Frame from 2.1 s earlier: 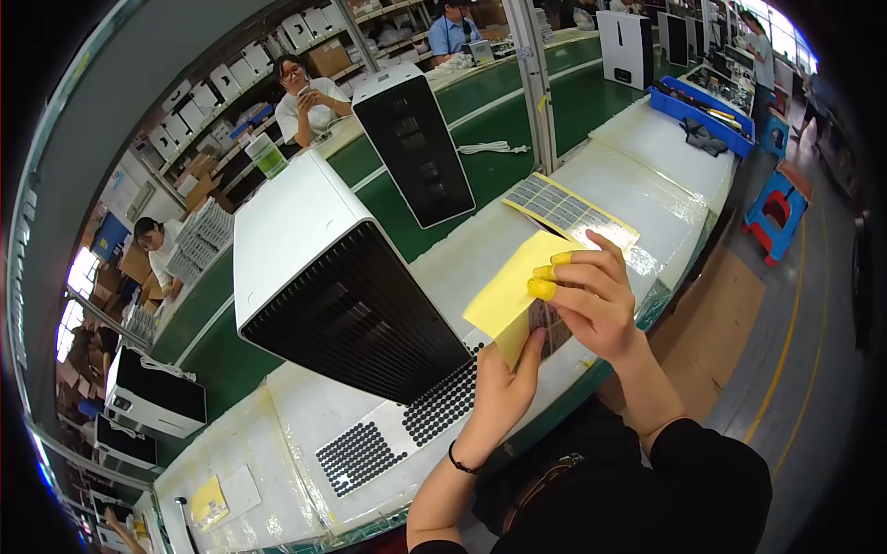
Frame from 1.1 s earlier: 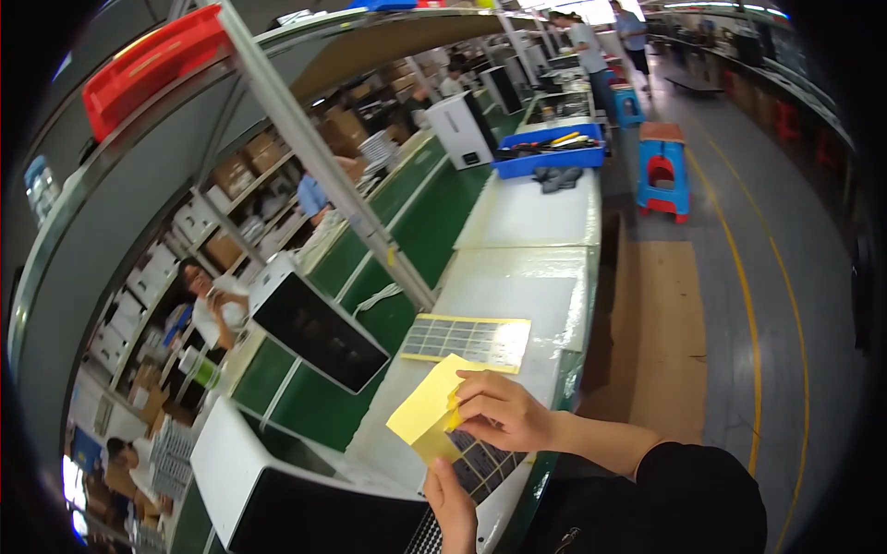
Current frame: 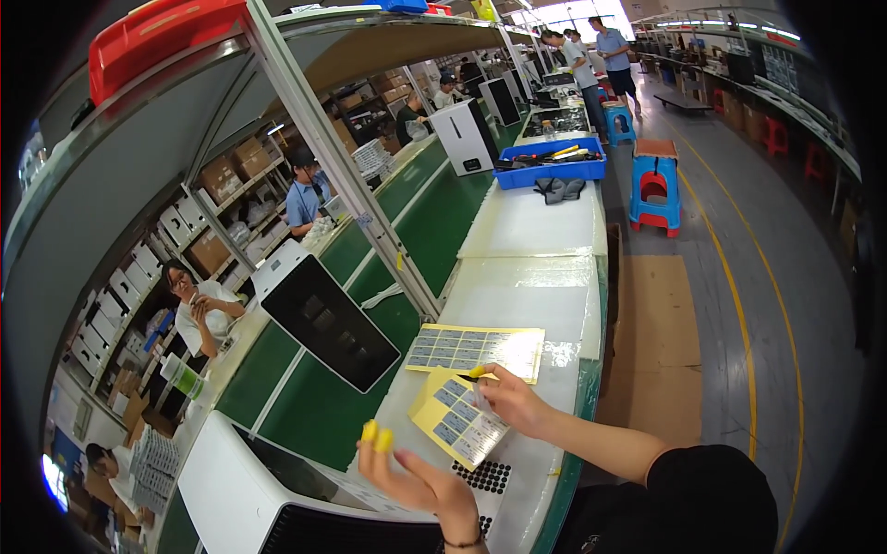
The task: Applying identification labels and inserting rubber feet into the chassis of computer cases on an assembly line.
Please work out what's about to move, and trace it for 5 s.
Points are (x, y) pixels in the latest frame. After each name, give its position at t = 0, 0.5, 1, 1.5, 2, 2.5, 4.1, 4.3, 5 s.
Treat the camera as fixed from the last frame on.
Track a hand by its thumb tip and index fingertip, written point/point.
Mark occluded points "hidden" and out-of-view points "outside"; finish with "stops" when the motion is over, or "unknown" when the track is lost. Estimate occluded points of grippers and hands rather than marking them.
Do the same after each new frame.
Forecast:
white case with black grille: (284, 506) (284, 506) (285, 549) outside outside outside (296, 546) (267, 535) (267, 535)
silver identification label: (485, 388) (435, 397) (288, 526) outside outside outside (225, 505) stops
left hand: (406, 453)/(378, 439) outside/(178, 541) outside outside outside outside outside/(185, 551) outside outside
right hand: (482, 390)/(476, 379) (428, 386)/(417, 376) (235, 531)/(200, 495) outside/(201, 546) outside/(203, 545) outside/(205, 551) (468, 510)/(454, 510) (472, 508)/(456, 508) (463, 508)/(454, 507)

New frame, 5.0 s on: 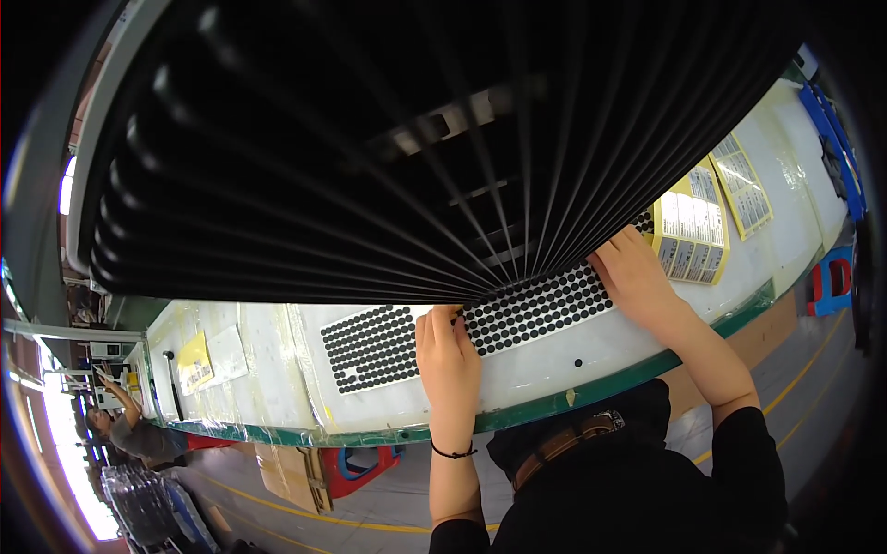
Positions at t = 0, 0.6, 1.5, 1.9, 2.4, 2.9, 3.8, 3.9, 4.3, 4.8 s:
black rubber foot: hidden hidden (685, 52) outside outside outside (542, 14) stops
black rubber foot: hidden hidden hidden hidden (266, 387) (159, 161) (195, 131) (205, 137) (200, 153) (196, 171)
left hand: (457, 324)/(452, 305) (454, 326)/(452, 315) (449, 325)/(444, 312) (409, 329)/(382, 314) (260, 388)/(170, 389) unknown

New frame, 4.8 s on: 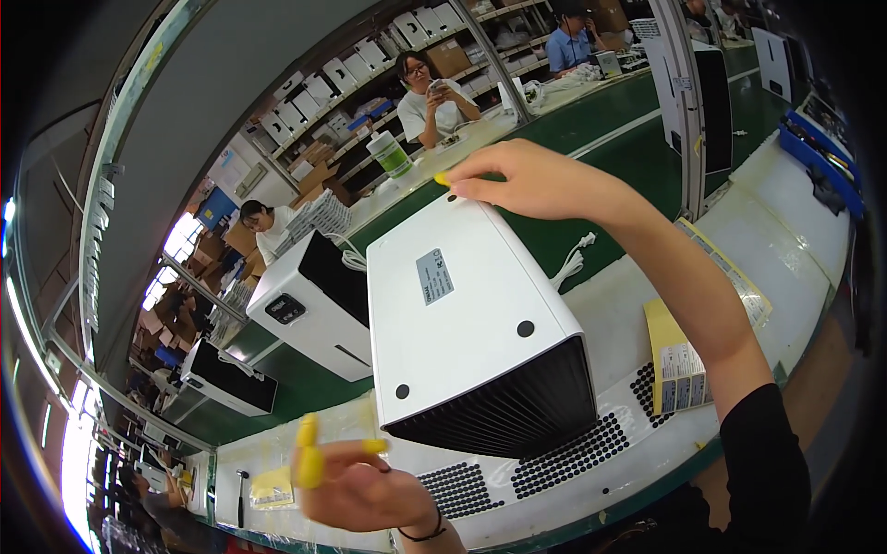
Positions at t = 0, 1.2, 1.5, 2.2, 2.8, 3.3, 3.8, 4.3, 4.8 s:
white case with black grille: (471, 330) (476, 326) (478, 326) (481, 325) (476, 327) (475, 328) (482, 317) (524, 268) (536, 160)
left hand: (349, 453)/(305, 437) (380, 242)/(384, 193) (373, 247)/(395, 201) (385, 246)/(406, 191) (388, 243)/(376, 199) (385, 245)/(365, 212) (378, 242)/(377, 216) (468, 359)/(455, 346) (499, 371)/(488, 358)
right hand: (464, 196)/(458, 182) (448, 200)/(436, 183) (447, 202)/(436, 183) (451, 200)/(441, 182) (450, 200)/(440, 183) (451, 198)/(443, 183) (596, 379)/(575, 256) (551, 192)/(559, 129) (533, 129)/(557, 97)

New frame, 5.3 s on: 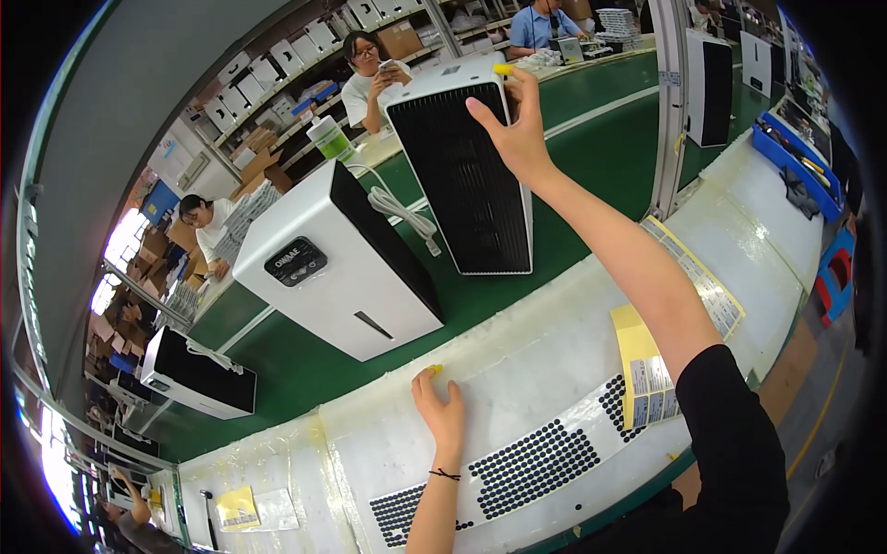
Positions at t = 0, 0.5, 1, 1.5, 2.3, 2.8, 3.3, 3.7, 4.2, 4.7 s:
white case with black grille: (464, 166) (469, 183) (484, 173) (502, 173) stops
white case with black grille: (340, 263) (340, 263) (361, 251) (346, 272) (356, 446) (407, 440) (390, 442) stops
left hand: (449, 387)/(438, 374) (366, 347)/(340, 345) (264, 236)/(254, 254) (280, 355)/(297, 332) (313, 477)/(264, 407) (477, 510)/(326, 506) (417, 485)/(396, 452) (451, 488)/(441, 468) (449, 495)/(445, 481) (436, 496)/(441, 480)
right hand: (471, 107)/(500, 74) (476, 129)/(504, 93) (496, 141)/(524, 94) (477, 195)/(472, 238) (488, 280)/(479, 258) (426, 279)/(429, 269) (564, 343)/(558, 331) (591, 419)/(572, 407) (598, 416)/(579, 408) (594, 422)/(567, 415)

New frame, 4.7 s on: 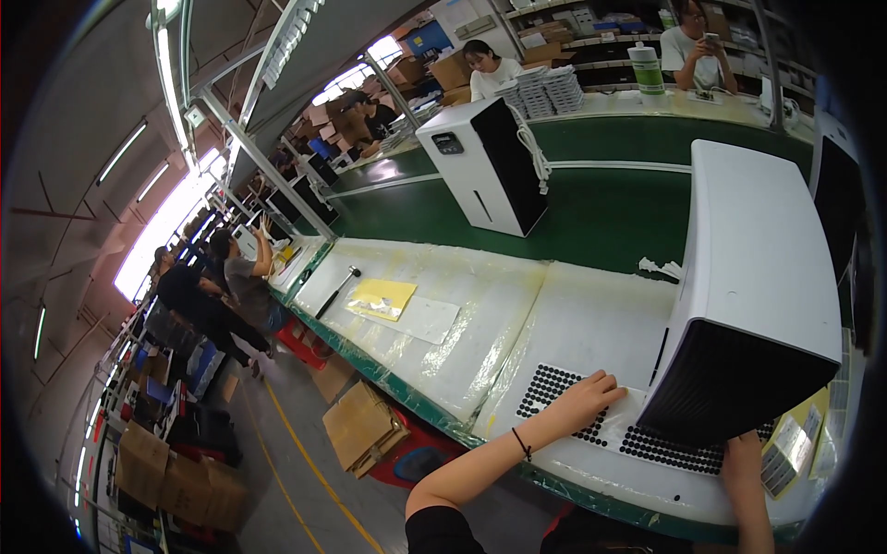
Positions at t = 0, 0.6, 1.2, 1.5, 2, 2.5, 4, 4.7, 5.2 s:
black rubber foot: hidden hidden hidden hidden hidden (775, 139) hidden (751, 154) (751, 154)
black rubber foot: hidden hidden hidden hidden hidden hidden (679, 301) (696, 267) (672, 300)
left hand: (599, 405)/(619, 395) (652, 164)/(629, 117) (683, 144)/(684, 125) (678, 148)/(681, 134) (670, 141)/(674, 120) (673, 140)/(669, 119) (675, 294)/(691, 242) (673, 289)/(699, 259) (663, 298)/(676, 252)
right hand: (733, 445)/(727, 421) (723, 440)/(729, 433) (719, 440)/(724, 433) (717, 443)/(723, 435) (810, 323)/(821, 321) (774, 152)/(775, 134) (765, 161)/(760, 132) (779, 161)/(783, 132) (808, 241)/(821, 204)

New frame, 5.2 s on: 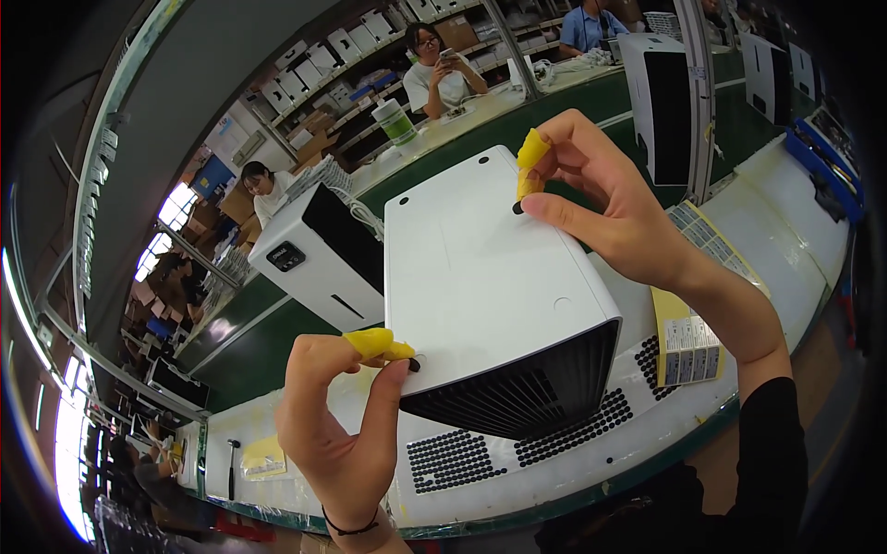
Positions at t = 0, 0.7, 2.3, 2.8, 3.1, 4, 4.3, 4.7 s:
yellow label sheet: (687, 338) (687, 338) (687, 338) (688, 332) (681, 321) (673, 314) (672, 332) (656, 318)
silver identification label: hidden hidden hidden (704, 301) (704, 301) (700, 309) (721, 297) (689, 304)
black rubber foot: (518, 208) (561, 307) (422, 347) stops
left hand: (396, 372)/(363, 345) (420, 394)/(385, 362) (366, 414)/(345, 409) (598, 501)/(606, 498) (677, 358)/(662, 338) (681, 334)/(682, 336) (668, 312)/(654, 300) (655, 316)/(614, 307)
right hand: (531, 211)/(528, 165) (579, 298)/(572, 226) (624, 317)/(618, 274) (715, 327)/(726, 299) (724, 329)/(735, 284) (704, 321)/(708, 317) (736, 301)/(739, 294) (703, 297)/(705, 291)

